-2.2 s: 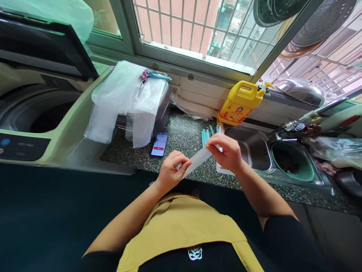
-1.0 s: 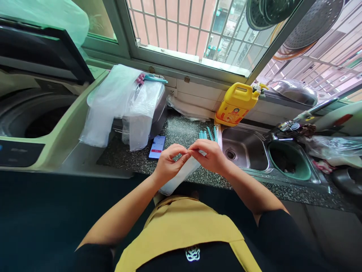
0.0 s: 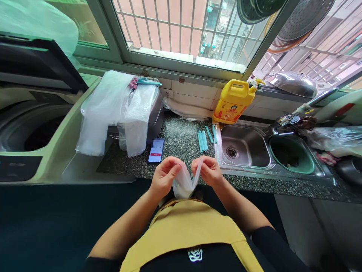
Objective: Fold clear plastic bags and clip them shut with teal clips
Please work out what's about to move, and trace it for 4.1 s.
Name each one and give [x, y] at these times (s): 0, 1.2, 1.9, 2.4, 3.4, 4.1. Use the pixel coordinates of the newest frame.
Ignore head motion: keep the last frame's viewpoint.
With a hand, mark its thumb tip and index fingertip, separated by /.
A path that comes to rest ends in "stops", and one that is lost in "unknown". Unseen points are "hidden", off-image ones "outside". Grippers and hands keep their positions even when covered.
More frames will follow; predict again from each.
clear plastic bag: [185, 183] [190, 183] [186, 184] [178, 182] [169, 185] [175, 183]
left hand: [178, 167]/[180, 168] [190, 167]/[191, 169] [190, 168]/[191, 170] [176, 165]/[175, 171] [168, 154]/[167, 155] [177, 171]/[175, 177]
right hand: [202, 165]/[196, 168] [193, 166]/[188, 162] [192, 170]/[195, 170] [185, 167]/[189, 171] [174, 180]/[176, 186] [175, 179]/[176, 181]

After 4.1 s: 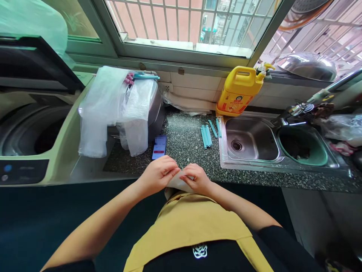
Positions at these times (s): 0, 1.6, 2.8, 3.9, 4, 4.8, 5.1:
clear plastic bag: [179, 182] [161, 162] hidden [191, 168] [190, 171] [194, 174] [191, 168]
left hand: [181, 170]/[178, 177] [141, 141]/[140, 141] unknown
right hand: [179, 178]/[180, 179] [201, 179]/[198, 179] [175, 186]/[175, 172] [208, 145]/[211, 150] [207, 148]/[209, 153] [198, 158]/[201, 161] [214, 134]/[213, 135]

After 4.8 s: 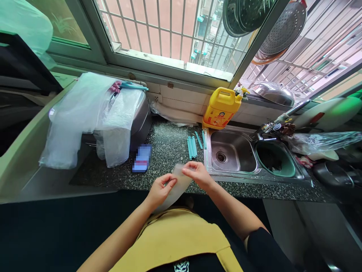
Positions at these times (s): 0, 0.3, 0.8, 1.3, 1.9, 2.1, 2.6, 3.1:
clear plastic bag: [175, 187] [173, 181] [171, 177] [169, 176] [166, 184] [167, 186] [168, 189] [168, 192]
teal bag clip: [204, 140] [204, 140] [203, 136] [200, 141] [177, 182] [173, 182] [173, 185] [171, 190]
left hand: [177, 180]/[176, 182] [171, 175]/[173, 177] [166, 173]/[166, 165] [165, 172]/[171, 171] [166, 167]/[171, 174] [165, 168]/[169, 178] [164, 171]/[168, 183] [162, 174]/[168, 184]
right hand: [180, 171]/[183, 174] [199, 145]/[197, 146] [203, 142]/[205, 142] [205, 152]/[205, 147] [191, 181]/[188, 176] [190, 182]/[187, 179] [191, 186]/[187, 181] [192, 191]/[187, 184]

